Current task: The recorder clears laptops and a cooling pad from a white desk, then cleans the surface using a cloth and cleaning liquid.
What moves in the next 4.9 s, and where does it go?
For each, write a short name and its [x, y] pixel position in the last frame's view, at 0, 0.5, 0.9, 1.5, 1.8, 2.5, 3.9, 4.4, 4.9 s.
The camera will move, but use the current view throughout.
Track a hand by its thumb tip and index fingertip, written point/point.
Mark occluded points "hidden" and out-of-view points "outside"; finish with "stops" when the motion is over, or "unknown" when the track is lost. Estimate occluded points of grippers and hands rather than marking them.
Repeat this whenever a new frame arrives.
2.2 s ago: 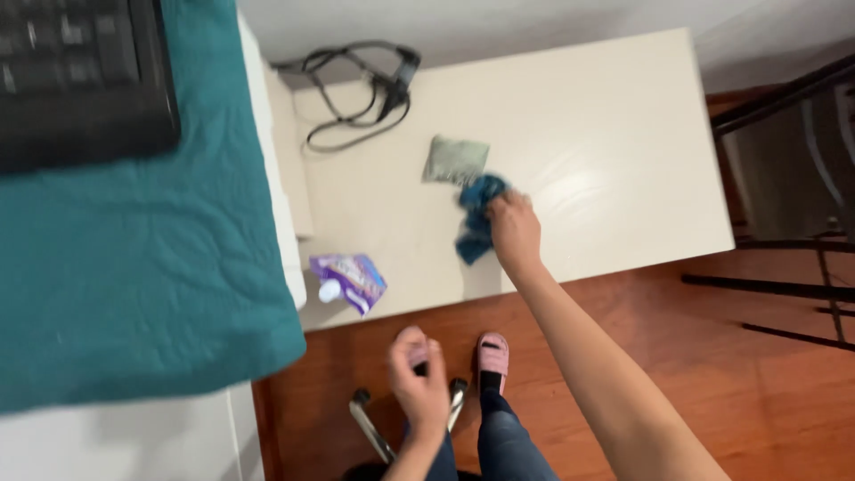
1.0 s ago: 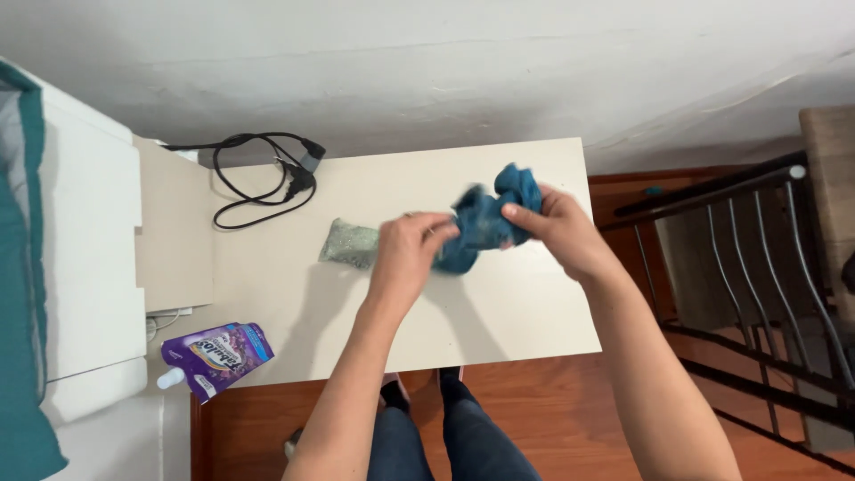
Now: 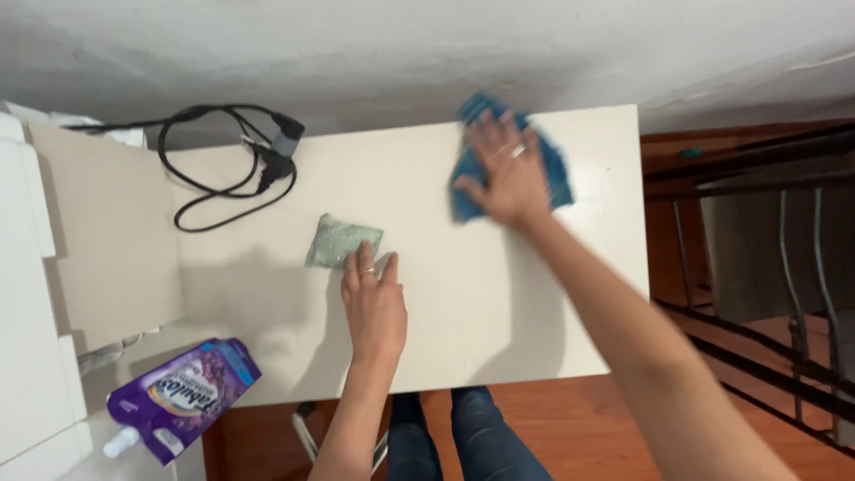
blue cleaning cloth: [508, 158] [493, 323] [551, 170] [629, 332] [549, 356] [595, 210] [373, 344] [573, 258] [481, 340]
green sponge: [343, 242] [343, 242] [343, 242] [343, 242] [343, 242] [343, 242] [237, 264] [413, 200] [530, 216]
left hand: [399, 287]/[391, 256] [394, 293]/[401, 254] [388, 292]/[390, 257] [393, 309]/[390, 259] [392, 299]/[393, 259] [400, 326]/[392, 267] [232, 283]/[233, 256] [401, 224]/[401, 196] [439, 252]/[450, 228]
right hand: [455, 180]/[474, 124] [457, 330]/[487, 291] [504, 171]/[538, 130] [599, 331]/[632, 306] [530, 364]/[540, 331] [536, 207]/[583, 166] [341, 384]/[326, 341] [530, 258]/[554, 217] [410, 357]/[421, 316]

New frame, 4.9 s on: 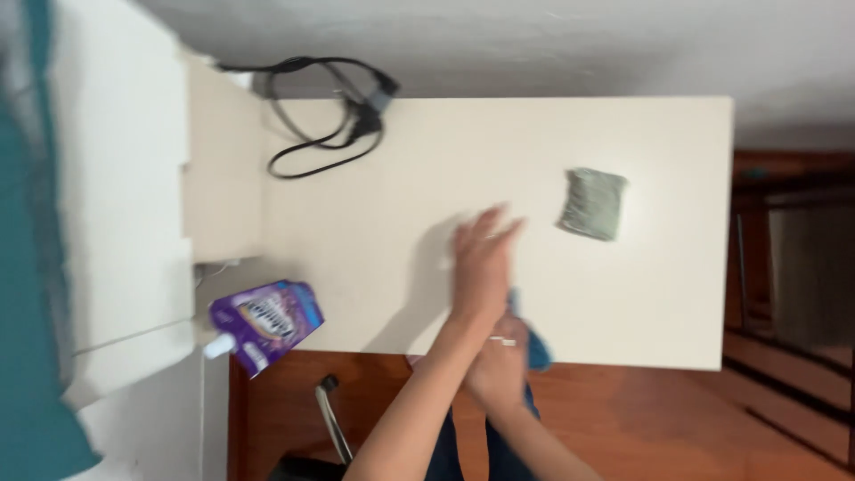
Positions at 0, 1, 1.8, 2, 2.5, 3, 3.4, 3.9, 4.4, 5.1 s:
blue cleaning cloth: [526, 339] [348, 89] [307, 85] [274, 56] [301, 203] [352, 248] [360, 308] [431, 331] [413, 238] [474, 292]
purple Fabuloso cleaner pouch: [266, 322] [266, 322] [266, 322] [266, 322] [233, 334] [216, 461] [199, 460] [260, 404] [280, 416] [262, 403]
black power cable: [327, 115] outside hidden hidden hidden hidden hidden hidden hidden hidden
left hand: [506, 244]/[520, 223] [328, 280]/[306, 260] [329, 304]/[308, 285] [312, 321]/[289, 325] [226, 347]/[220, 345] [198, 465]/[195, 447] [181, 478]/[185, 459] [250, 427]/[255, 410] [274, 429]/[273, 409] [252, 423]/[254, 403]
right hand: [454, 344]/[469, 307] [294, 88]/[287, 46] [250, 137]/[243, 62] [201, 83]/[195, 11] [244, 249]/[237, 206] [232, 253]/[241, 201] [288, 324]/[278, 292] [403, 348]/[398, 306] [376, 231]/[398, 190] [446, 288]/[457, 250]

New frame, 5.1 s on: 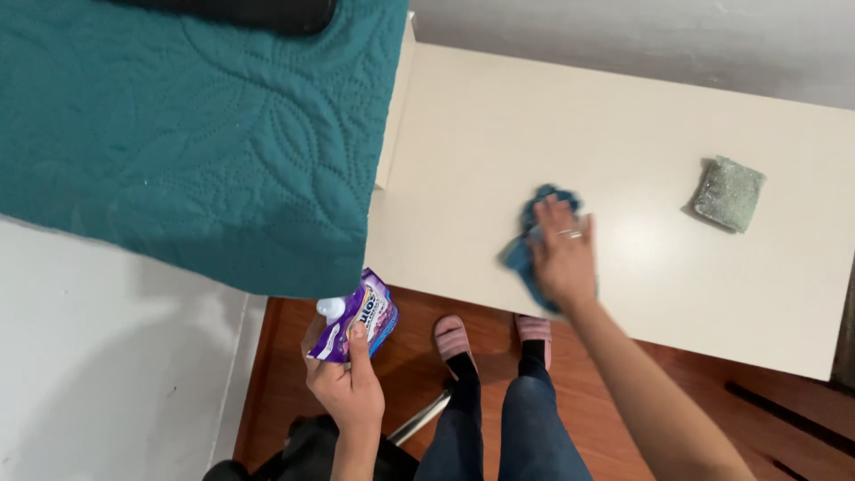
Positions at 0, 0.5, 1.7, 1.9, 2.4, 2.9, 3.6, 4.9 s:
blue cleaning cloth: [545, 249] [505, 214] [426, 217] [413, 217] [616, 275] [793, 336] [514, 96] [280, 290]
purple Fabuloso cleaner pouch: [357, 318] [358, 322] [335, 327] [324, 341] [432, 297] [447, 304] [406, 351] [324, 400]
left hand: [360, 327]/[356, 312] [363, 327]/[358, 311] [335, 334]/[324, 320] [327, 350]/[317, 335] [443, 307]/[436, 293] [460, 315]/[452, 299] [410, 360]/[401, 343] [323, 420]/[305, 407]
right hand: [523, 240]/[536, 205] [595, 196]/[579, 176] [350, 226]/[362, 218] [366, 250]/[356, 233] [596, 311]/[588, 277] [828, 335]/[811, 318] [453, 117]/[462, 87] [316, 291]/[283, 261]

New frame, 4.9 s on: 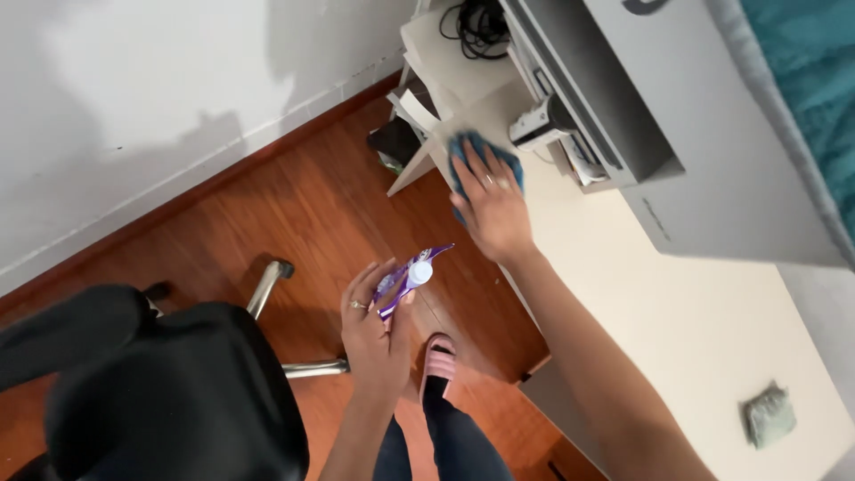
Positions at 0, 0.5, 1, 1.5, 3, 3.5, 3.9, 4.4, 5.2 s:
blue cleaning cloth: [481, 171] [518, 207] [518, 207] [518, 207] [557, 234] [496, 162] [483, 203] [519, 271] [459, 159]
purple Fabuloso cleaner pouch: [406, 279] [422, 283] [432, 277] [436, 266] [464, 261] [453, 267] [432, 274] [426, 293] [415, 278]
small spray bottle with black cap: [538, 124] [532, 120] [627, 224] hidden [610, 229] stops
left hand: [405, 292]/[397, 271] [426, 296]/[418, 275] [436, 287]/[432, 271] [443, 274]/[440, 257] [441, 251]/[430, 261] [442, 271]/[433, 271] [425, 281]/[421, 276] [418, 297]/[413, 291] [404, 286]/[403, 283]
right hand: [453, 198]/[456, 155] [522, 104]/[578, 106] [600, 211]/[644, 201] [533, 216]/[562, 185] [538, 230]/[564, 201] [471, 170]/[484, 129] [477, 234]/[470, 201] [515, 295]/[516, 261] [456, 159]/[470, 111]

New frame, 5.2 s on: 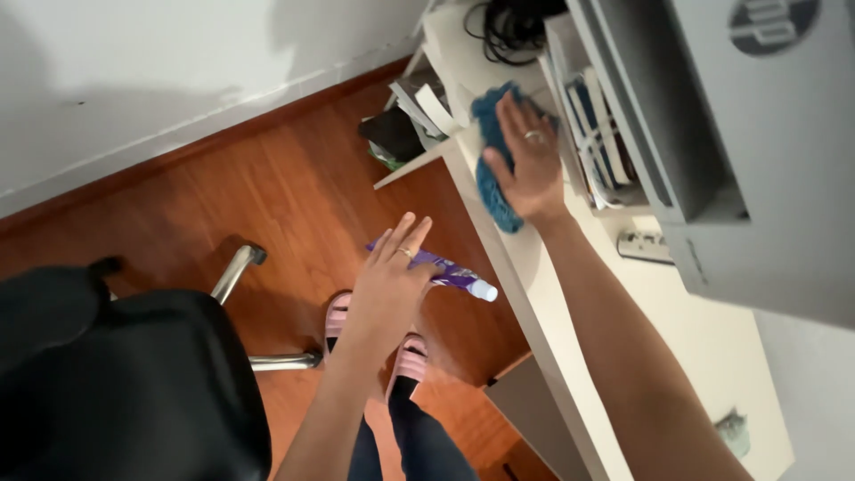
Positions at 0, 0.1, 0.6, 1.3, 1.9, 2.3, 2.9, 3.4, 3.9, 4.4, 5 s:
blue cleaning cloth: [505, 154] [514, 146] [555, 281] [487, 122] [588, 311] [655, 450] [584, 281] [658, 322] [593, 366] [737, 426] [634, 428]
green sponge: [732, 433] [732, 433] [732, 433] [732, 433] [732, 433] [732, 433] [732, 433] [732, 433] [699, 393] [650, 336] [636, 337]
purple Fabuloso cleaner pouch: [445, 271] [445, 275] [452, 274] [456, 262] [587, 310] [604, 298] [590, 227] [547, 220] stops
left hand: [435, 279]/[433, 275] [435, 280]/[433, 274] [436, 284]/[434, 278] [427, 278]/[442, 263] [555, 313]/[564, 297] [584, 303]/[582, 295] [581, 234]/[572, 231] [604, 325]/[609, 311] [673, 401]/[698, 394] [611, 344]/[620, 318] [594, 328]/[587, 285]
right hand: [487, 152]/[503, 103] [500, 143]/[520, 97] [524, 301]/[555, 261] [459, 140]/[479, 94] [576, 311]/[596, 282] [643, 432]/[676, 423] [553, 293]/[568, 263] [645, 323]/[659, 302] [570, 380]/[588, 354] [752, 426]/[767, 425] [624, 417]/[644, 409]

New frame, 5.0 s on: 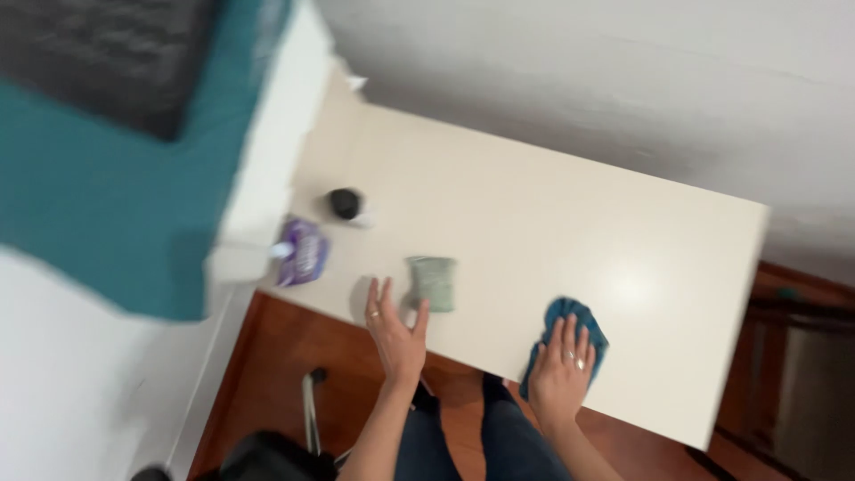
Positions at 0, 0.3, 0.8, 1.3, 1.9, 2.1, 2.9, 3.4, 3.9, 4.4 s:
blue cleaning cloth: [566, 345] [483, 272] [466, 302] stops
purple Fabuloso cleaner pouch: [302, 251] [302, 251] [394, 344] [529, 377] [617, 403] [622, 393] [615, 364] [621, 369] [597, 379] [633, 317]
left hand: [428, 305]/[388, 279] [282, 266]/[235, 272] [372, 347]/[374, 336] [498, 349]/[505, 322] [573, 362]/[590, 342] [583, 339]/[576, 334] [518, 293]/[513, 292] [528, 293]/[527, 283] [566, 324]/[564, 310] [601, 335]/[594, 280]
right hand: [544, 345]/[562, 321] [460, 267]/[469, 242] [391, 383]/[412, 265] [516, 375]/[520, 345] [598, 397]/[613, 375] [603, 395]/[618, 374] [627, 378]/[647, 380] [609, 376]/[625, 362] [580, 378]/[590, 365] [622, 318]/[622, 308]

